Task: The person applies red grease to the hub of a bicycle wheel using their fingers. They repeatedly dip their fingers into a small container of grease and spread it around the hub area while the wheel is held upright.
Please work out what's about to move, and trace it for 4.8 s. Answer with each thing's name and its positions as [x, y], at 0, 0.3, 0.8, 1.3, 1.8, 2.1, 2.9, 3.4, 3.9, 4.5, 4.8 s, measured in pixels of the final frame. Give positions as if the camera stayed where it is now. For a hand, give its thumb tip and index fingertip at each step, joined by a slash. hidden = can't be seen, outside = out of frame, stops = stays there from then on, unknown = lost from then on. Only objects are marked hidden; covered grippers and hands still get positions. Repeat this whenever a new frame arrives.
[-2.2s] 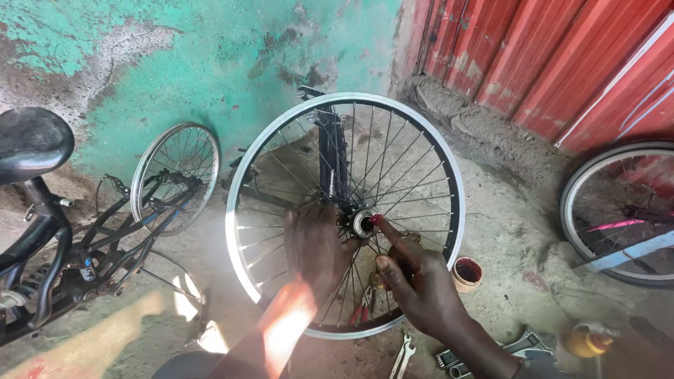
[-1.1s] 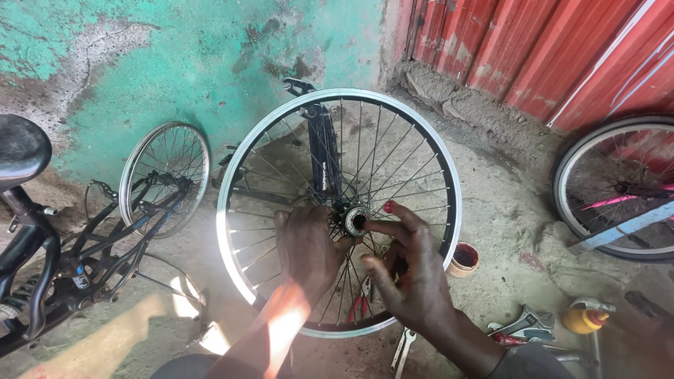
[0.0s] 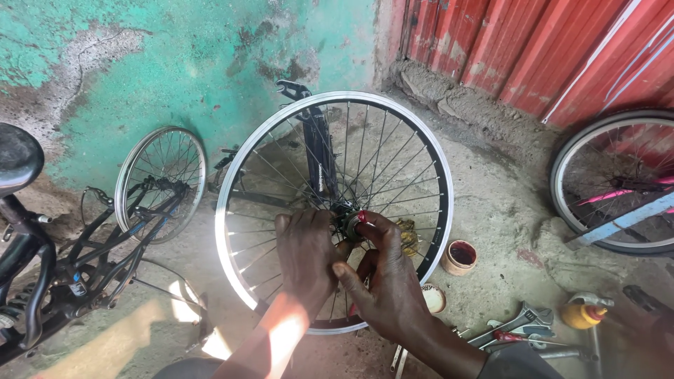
silver-rimmed bicycle wheel without tire: [336, 214] [336, 211] [331, 207] [331, 209] [333, 215] [337, 216] [341, 208] [343, 214] [349, 210] [368, 204] [384, 236]
left hand: [354, 237]/[331, 231] [327, 234]/[325, 224] [349, 237]/[326, 210] [337, 241]/[323, 218] [345, 242]/[329, 228] [347, 244]/[331, 226] [349, 244]/[328, 229] [347, 242]/[331, 222] [348, 239]/[326, 224] [343, 261]/[326, 236] [357, 279]/[365, 237]
right hand: [338, 267]/[363, 220] [339, 272]/[361, 221] [368, 246]/[387, 204] [355, 260]/[351, 218] [345, 265]/[358, 225] [346, 265]/[358, 238] [346, 266]/[357, 228] [353, 260]/[352, 232] [460, 184]/[480, 163] [470, 170]/[460, 171] [447, 192]/[446, 181]

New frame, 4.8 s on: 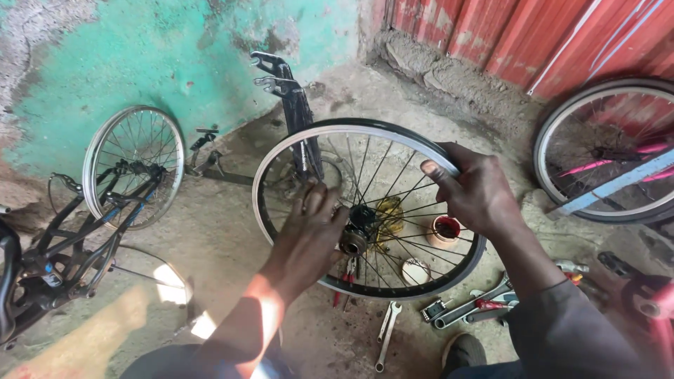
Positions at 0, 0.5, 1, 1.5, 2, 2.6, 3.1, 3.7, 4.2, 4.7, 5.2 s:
silver-rimmed bicycle wheel without tire: [364, 213] [350, 246] [337, 223] [350, 210] [341, 176] [298, 165] [310, 172] [314, 173] [315, 175] [311, 171] [318, 167]
left hand: [339, 257]/[345, 214] [348, 270]/[339, 259] [352, 245]/[339, 238] [362, 232]/[348, 225] [356, 203]/[336, 195] [332, 187]/[311, 197] [335, 196]/[307, 199] [323, 205]/[311, 191] [326, 208]/[312, 211] [322, 203]/[311, 210] [315, 201]/[310, 212]
right hand: [428, 165]/[427, 154] [453, 148]/[439, 148] [435, 250]/[447, 231] [442, 244]/[446, 218] [451, 227]/[463, 207] [423, 167]/[409, 134] [341, 214]/[331, 176] [320, 229]/[333, 180] [320, 227]/[329, 194] [335, 212]/[346, 186] [321, 223]/[336, 181]

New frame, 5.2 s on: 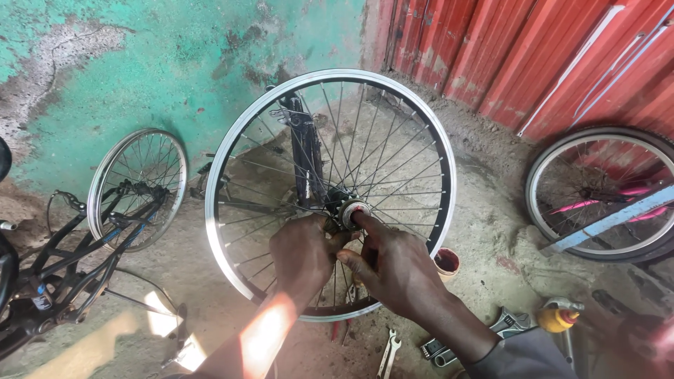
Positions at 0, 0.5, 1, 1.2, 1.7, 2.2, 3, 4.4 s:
silver-rimmed bicycle wheel without tire: [333, 198] [338, 200] [339, 195] [336, 188] [343, 179] [373, 165] [344, 238] [327, 207]
left hand: [329, 231]/[323, 242] [339, 237]/[330, 245] [347, 235]/[332, 244] [340, 227]/[327, 234] [347, 223]/[336, 231] [352, 251]/[327, 222] [350, 267]/[342, 254] [338, 236]/[321, 231]
right hand: [340, 254]/[354, 212] [337, 250]/[353, 218] [349, 253]/[352, 226] [404, 210]/[404, 191] [462, 176]/[458, 178] [504, 165]/[506, 157] [474, 208]/[476, 222] [457, 221]/[465, 211]

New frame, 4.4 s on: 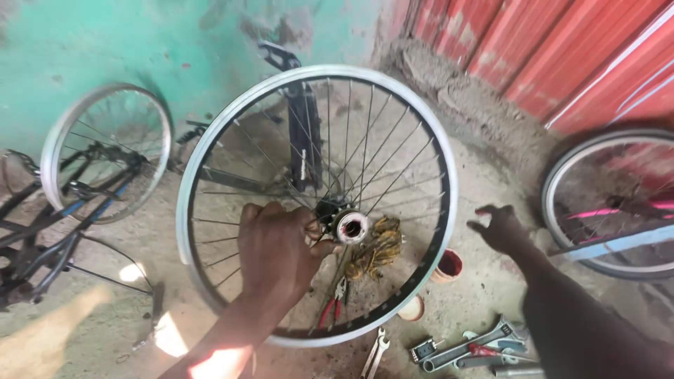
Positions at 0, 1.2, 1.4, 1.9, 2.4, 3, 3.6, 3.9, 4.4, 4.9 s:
silver-rimmed bicycle wheel without tire: [320, 207] [333, 199] [337, 214] [342, 221] [346, 231] [299, 177] [303, 194] [305, 199] [310, 202] [313, 200]
left hand: [331, 245]/[311, 237] [299, 226]/[300, 208] [309, 239]/[319, 227] [313, 257]/[332, 243] [317, 260]/[322, 250] [316, 213]/[297, 205] [321, 231]/[295, 222] [309, 245]/[297, 217] [300, 251]/[300, 227] [322, 240]/[304, 231]
right hand: [470, 224]/[480, 213] [608, 277]/[670, 100] outside/[673, 92] [483, 322]/[580, 129] [491, 306]/[625, 121] [422, 272]/[512, 143] [333, 281]/[377, 195] [328, 274]/[340, 210] [313, 282]/[337, 206] [362, 267]/[413, 178]

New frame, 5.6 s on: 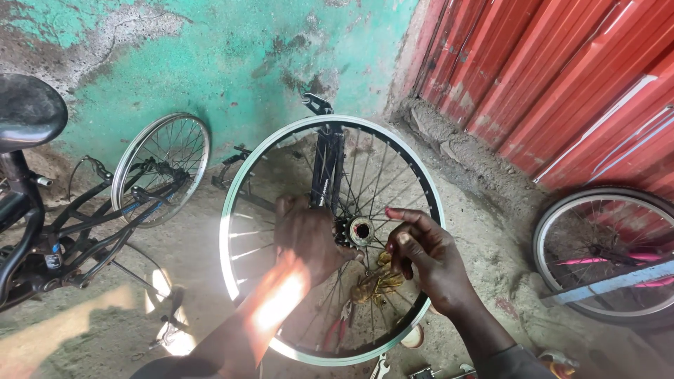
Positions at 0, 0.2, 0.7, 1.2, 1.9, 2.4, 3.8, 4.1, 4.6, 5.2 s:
silver-rimmed bicycle wheel without tire: [335, 238] [338, 246] [342, 252] [372, 241] [362, 215] [353, 208] [349, 211] [348, 215] [349, 221] [353, 214]
left hand: [364, 259]/[323, 240] [354, 267]/[335, 235] [348, 272]/[335, 242] [342, 248]/[336, 198] [354, 231]/[339, 218] [343, 220]/[338, 217] [340, 216]/[335, 213] [340, 220]/[335, 216] [342, 228]/[341, 223] [344, 228]/[339, 218]
right hand: [399, 234]/[388, 214] [391, 247]/[423, 186] [409, 238]/[454, 179] [406, 228]/[429, 217] [402, 234]/[446, 199] [378, 251]/[423, 195] [376, 257]/[384, 221] [374, 254]/[380, 221] [369, 261]/[379, 235] [395, 252]/[392, 224]

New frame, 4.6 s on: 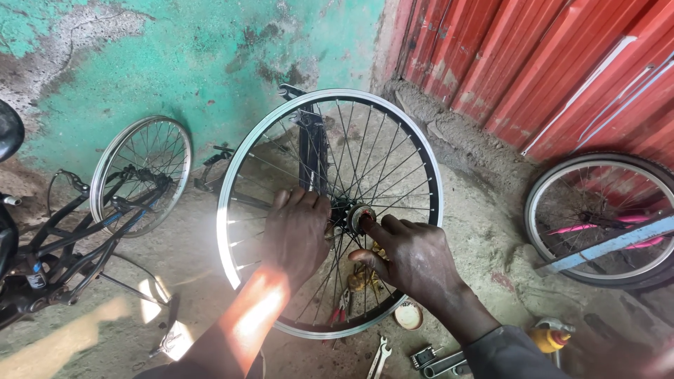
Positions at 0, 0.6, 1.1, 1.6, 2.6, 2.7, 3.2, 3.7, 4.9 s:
silver-rimmed bicycle wheel without tire: [332, 214] [335, 206] [336, 206] [326, 210] [285, 264] [287, 266] [286, 265] [297, 263] [303, 270]
dirty yellow rag: [364, 272] [364, 272] [364, 272] [364, 272] [364, 272] [364, 272] [411, 226] [402, 235] [378, 259]
left hand: [325, 222]/[323, 217] [327, 221]/[321, 212] [329, 219]/[322, 214] [324, 230]/[320, 224] [301, 274]/[285, 265] [304, 274]/[287, 265] [299, 278]/[288, 265] [309, 275]/[298, 265] [313, 287]/[304, 271]
right hand: [352, 253]/[362, 226] [376, 243]/[373, 213] [357, 253]/[362, 221] [398, 214]/[374, 242] [372, 272]/[370, 281] [377, 269]/[376, 277] [369, 264]/[369, 265] [372, 260]/[388, 244] [433, 263]/[447, 263]

